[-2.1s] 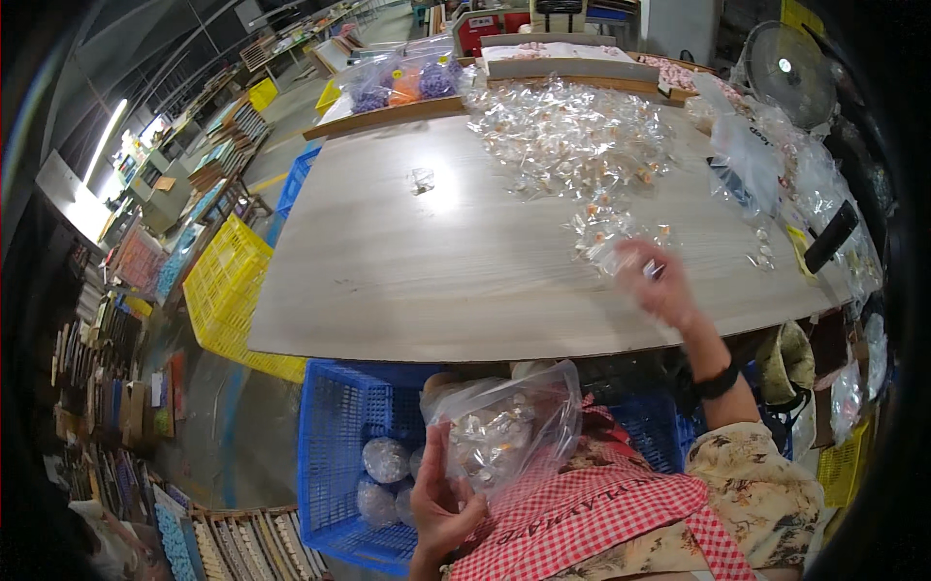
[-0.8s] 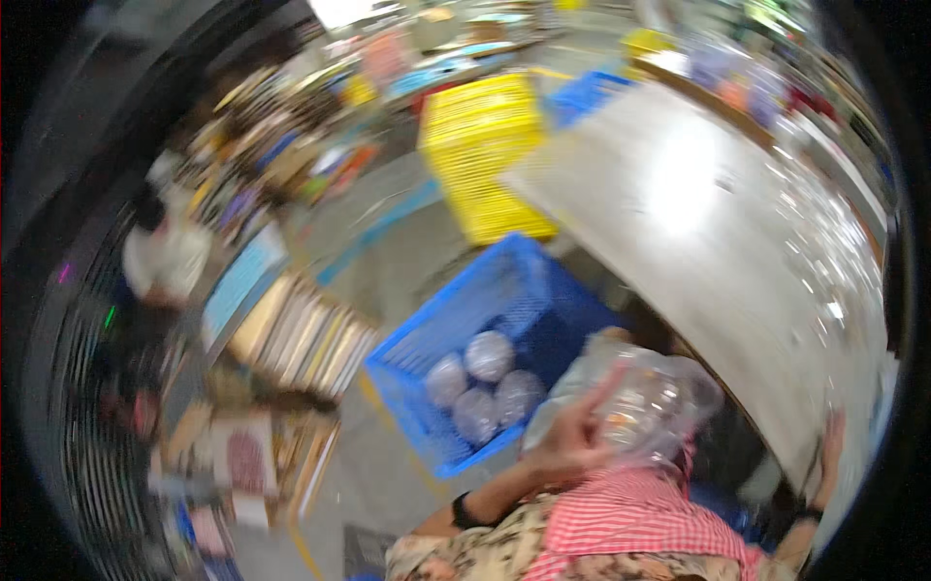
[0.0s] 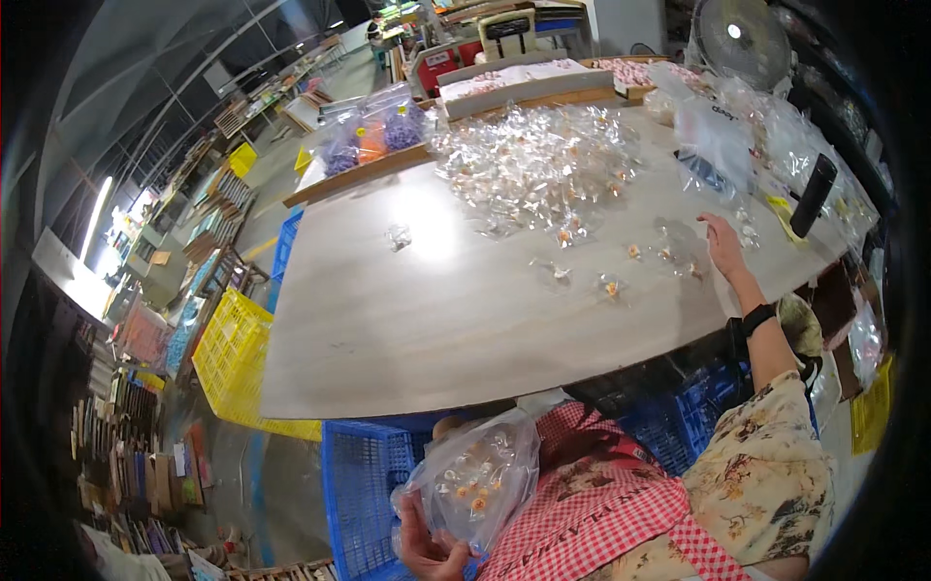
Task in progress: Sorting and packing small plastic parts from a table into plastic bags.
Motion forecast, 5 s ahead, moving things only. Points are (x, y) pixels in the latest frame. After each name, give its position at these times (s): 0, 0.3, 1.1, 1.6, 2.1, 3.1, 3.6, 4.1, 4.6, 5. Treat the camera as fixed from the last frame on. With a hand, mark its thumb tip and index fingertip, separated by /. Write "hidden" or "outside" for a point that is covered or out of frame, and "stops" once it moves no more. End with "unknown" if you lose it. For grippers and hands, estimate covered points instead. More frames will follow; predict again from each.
clear plastic bag of wrapped parts: (474, 479) (474, 480) (478, 475) (452, 480) (470, 484) (483, 473) (478, 476) (435, 494) (466, 474) (459, 482)
handful of wrapped plastic parts: (675, 256) (671, 255) (586, 321) hidden hidden hidden hidden hidden hidden hidden
wrapped orange part: (612, 289) (612, 289) (612, 289) (612, 289) (623, 262) (578, 268) hidden hidden hidden hidden
left hand: (460, 543)/(402, 500) (461, 540)/(402, 502) (492, 520)/(437, 474) (452, 548)/(393, 511) (454, 545)/(393, 506) (465, 539)/(414, 504) (475, 530)/(422, 482) (436, 535)/(374, 492) (458, 518)/(448, 493) (418, 521)/(400, 531)
right hand: (706, 233)/(697, 218) (673, 251)/(668, 227) (580, 347)/(569, 328) (472, 525)/(440, 521) (616, 273)/(614, 254) (573, 276)/(574, 261) (485, 497)/(474, 483) (499, 515)/(455, 508) (508, 492)/(497, 491) (516, 455)/(508, 439)

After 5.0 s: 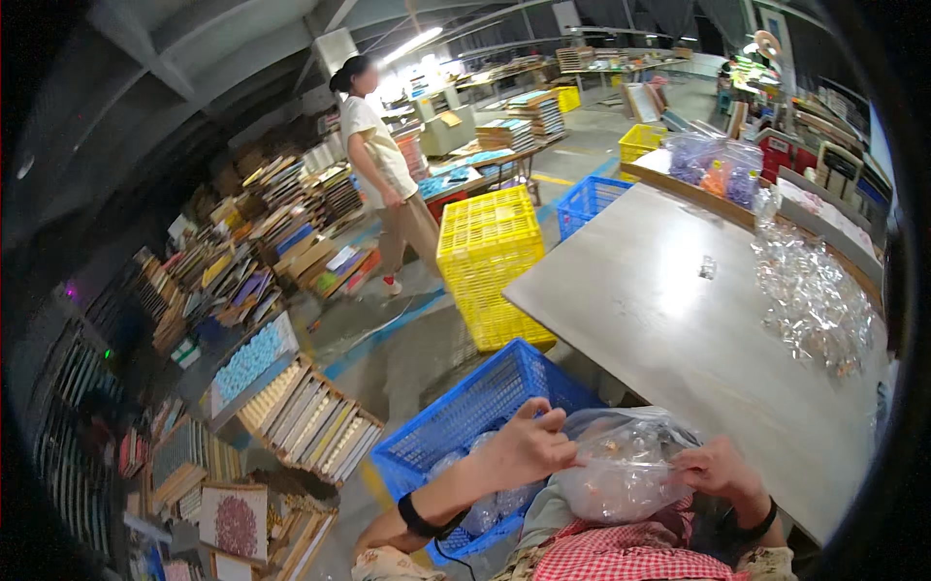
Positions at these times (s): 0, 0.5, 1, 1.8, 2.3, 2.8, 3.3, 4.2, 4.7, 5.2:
clear plastic bag of wrapped parts: (626, 465) (624, 469) (626, 474) (631, 473) (636, 477) (638, 482) (660, 485) (656, 475) (664, 466) hidden
left hand: (573, 466)/(556, 461) (567, 490)/(548, 487) (564, 476)/(542, 477) (551, 466)/(543, 456) (541, 473)/(538, 476) (541, 490)/(533, 490) (551, 482)/(542, 483) (571, 477)/(564, 478) (569, 473)/(559, 474) (596, 456)/(588, 457)
right hand: (667, 482)/(672, 467) (696, 479)/(695, 468) (690, 473)/(688, 459) (693, 458)/(695, 446) (696, 461)/(702, 451) (698, 473)/(703, 464) (725, 481)/(732, 465) unknown

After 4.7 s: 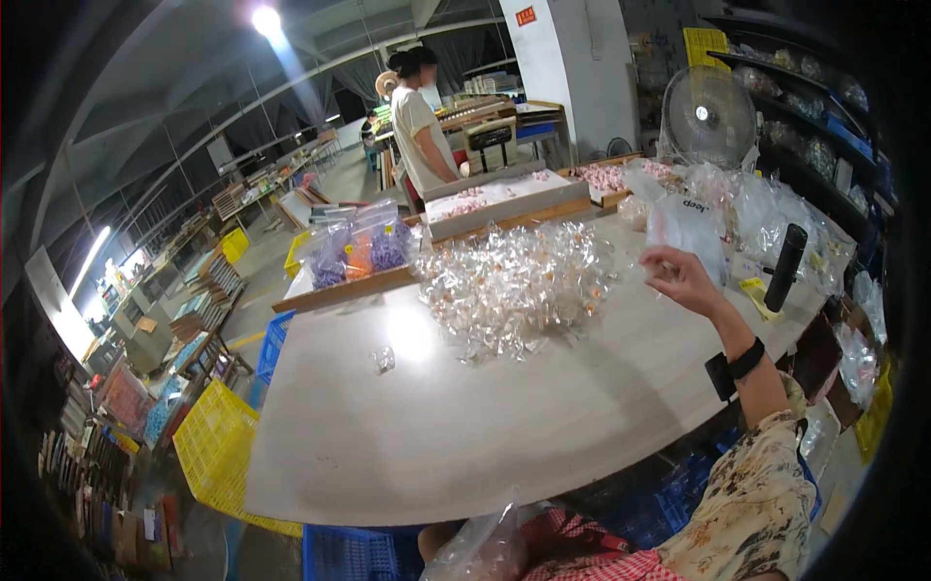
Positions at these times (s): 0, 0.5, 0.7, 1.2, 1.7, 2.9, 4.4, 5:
clear plastic bag of wrapped parts: (483, 552) hidden hidden hidden (489, 532) (482, 536) (427, 574) (436, 571)
small bunch of wrapped white parts: (655, 269) (550, 142) (533, 134) hidden hidden hidden hidden hidden
right hand: (653, 285)/(649, 266) (555, 163)/(557, 140) (532, 141)/(536, 123) (523, 188)/(515, 163) (566, 223)/(558, 218) (508, 523)/(501, 521) (421, 552)/(425, 560) outside

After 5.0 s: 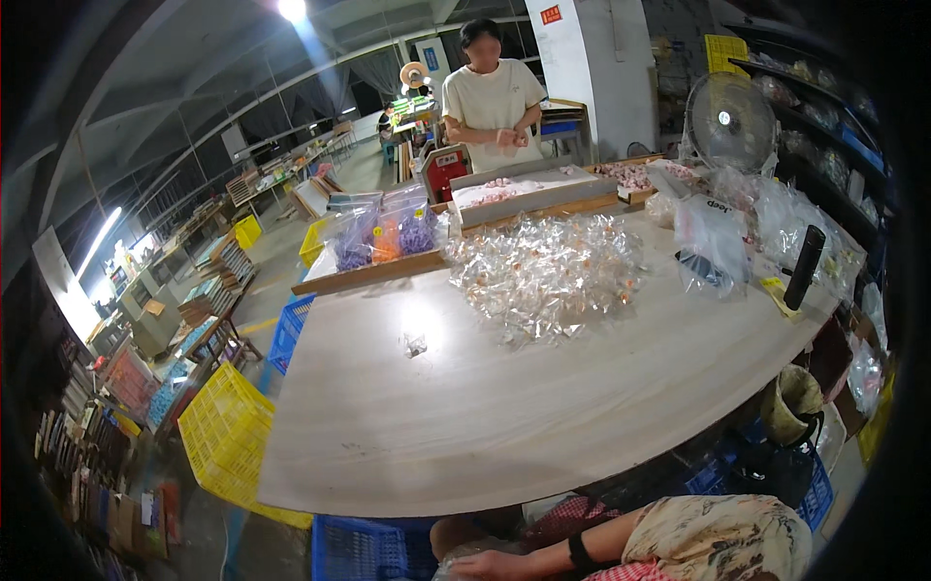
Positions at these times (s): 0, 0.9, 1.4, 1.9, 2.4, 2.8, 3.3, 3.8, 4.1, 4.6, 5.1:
clear plastic bag of wrapped parts: (460, 566) hidden hidden outside outside outside outside (470, 577) outside outside outside
left hand: outside outside outside outside outside/(458, 573) outside/(466, 561) outside/(479, 571) outside outside outside outside
right hand: outside/(449, 579) (478, 333)/(477, 298) (500, 429)/(466, 408) (510, 557)/(506, 550) outside outside outside outside outside outside outside/(472, 580)

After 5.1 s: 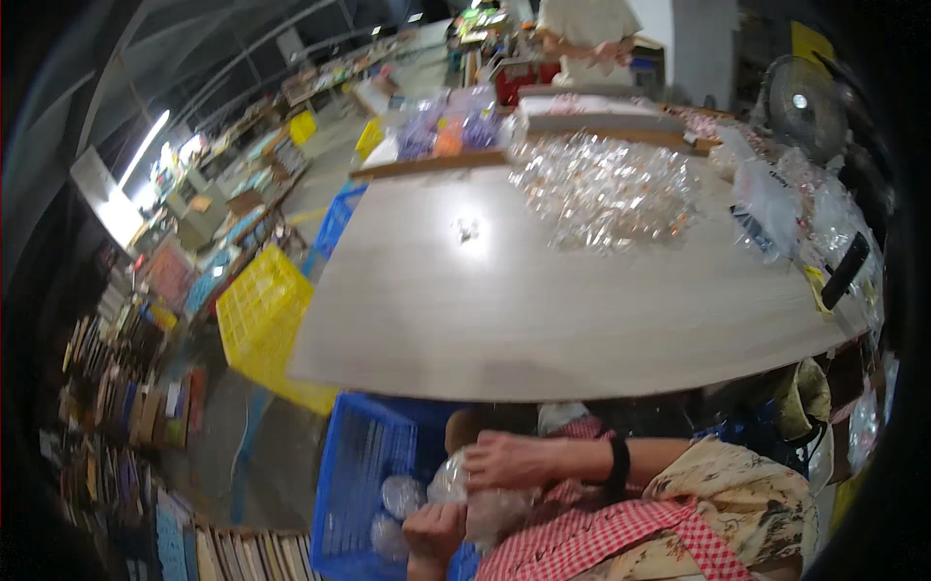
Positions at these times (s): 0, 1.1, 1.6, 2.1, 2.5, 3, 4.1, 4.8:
clear plastic bag of wrapped parts: (477, 501) (467, 500) (473, 497) (465, 491) (472, 485) (469, 496) (473, 489) (411, 451)
left hand: (461, 505)/(450, 519) (446, 518)/(477, 529) (431, 506)/(457, 529) (483, 507)/(488, 505) (476, 502)/(482, 507) (481, 521)/(484, 517) (496, 513)/(492, 510) (382, 464)/(379, 452)
right hand: (483, 483)/(475, 479) (491, 460)/(507, 479) (494, 480)/(510, 483) (480, 496)/(451, 490) (503, 491)/(499, 486) (490, 496)/(462, 485) (507, 458)/(492, 461) (564, 403)/(542, 394)

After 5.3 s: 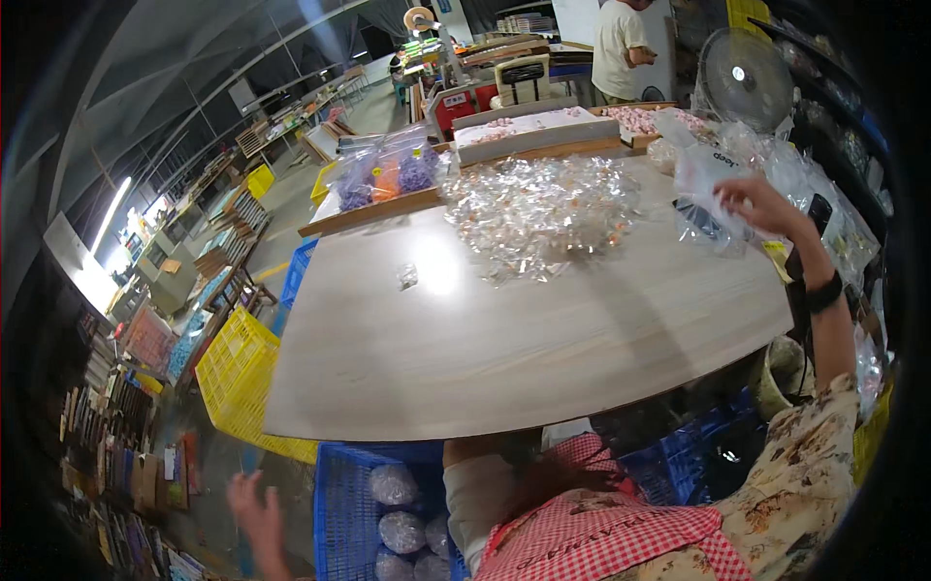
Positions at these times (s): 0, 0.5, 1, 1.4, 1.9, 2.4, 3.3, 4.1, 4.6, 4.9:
large pile of wrapped plastic parts: (538, 214) (538, 214) (538, 214) (529, 215) (541, 244) (532, 268) (542, 299) (532, 291) (526, 277) (504, 245)
single part in clear wrapper: (409, 275) (409, 275) (403, 288) (475, 304) hidden hidden hidden hidden hidden hidden
left hand: (274, 499)/(259, 480) (273, 398)/(274, 382) (418, 311)/(401, 292) (461, 316)/(448, 295) (457, 333)/(439, 310) (455, 327)/(434, 305) (438, 346)/(418, 327) (443, 328)/(425, 320) (390, 298)/(382, 286) (403, 302)/(389, 285)
right hand: (726, 209)/(715, 195) (656, 138)/(651, 131) (569, 158)/(560, 146) (492, 175)/(483, 164) (456, 222)/(455, 211) (483, 197)/(481, 191) (536, 210)/(532, 209) (564, 236)/(551, 234) (537, 207)/(537, 199) (508, 207)/(505, 217)

